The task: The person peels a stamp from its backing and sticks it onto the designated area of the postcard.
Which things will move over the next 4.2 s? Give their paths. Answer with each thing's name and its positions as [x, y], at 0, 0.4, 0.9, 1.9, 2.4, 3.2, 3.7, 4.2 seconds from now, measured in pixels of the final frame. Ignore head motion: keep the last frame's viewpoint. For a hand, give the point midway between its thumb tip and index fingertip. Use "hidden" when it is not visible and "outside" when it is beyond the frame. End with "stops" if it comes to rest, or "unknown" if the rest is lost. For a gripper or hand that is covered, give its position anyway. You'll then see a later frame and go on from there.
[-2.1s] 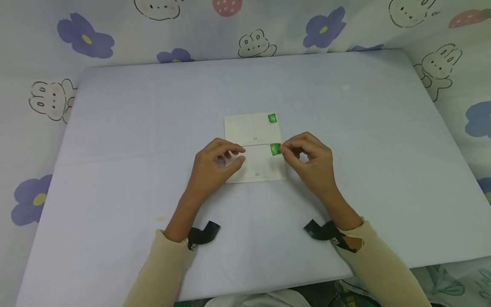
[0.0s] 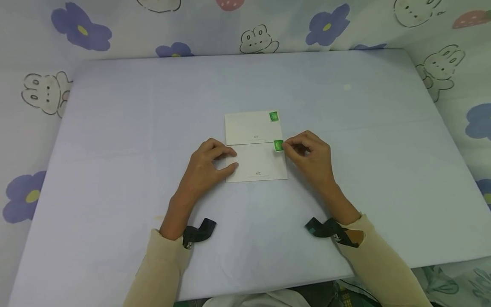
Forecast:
right hand: [277, 145] [276, 146] [276, 148] [277, 142] [271, 149] [268, 151] [272, 145] [269, 151]

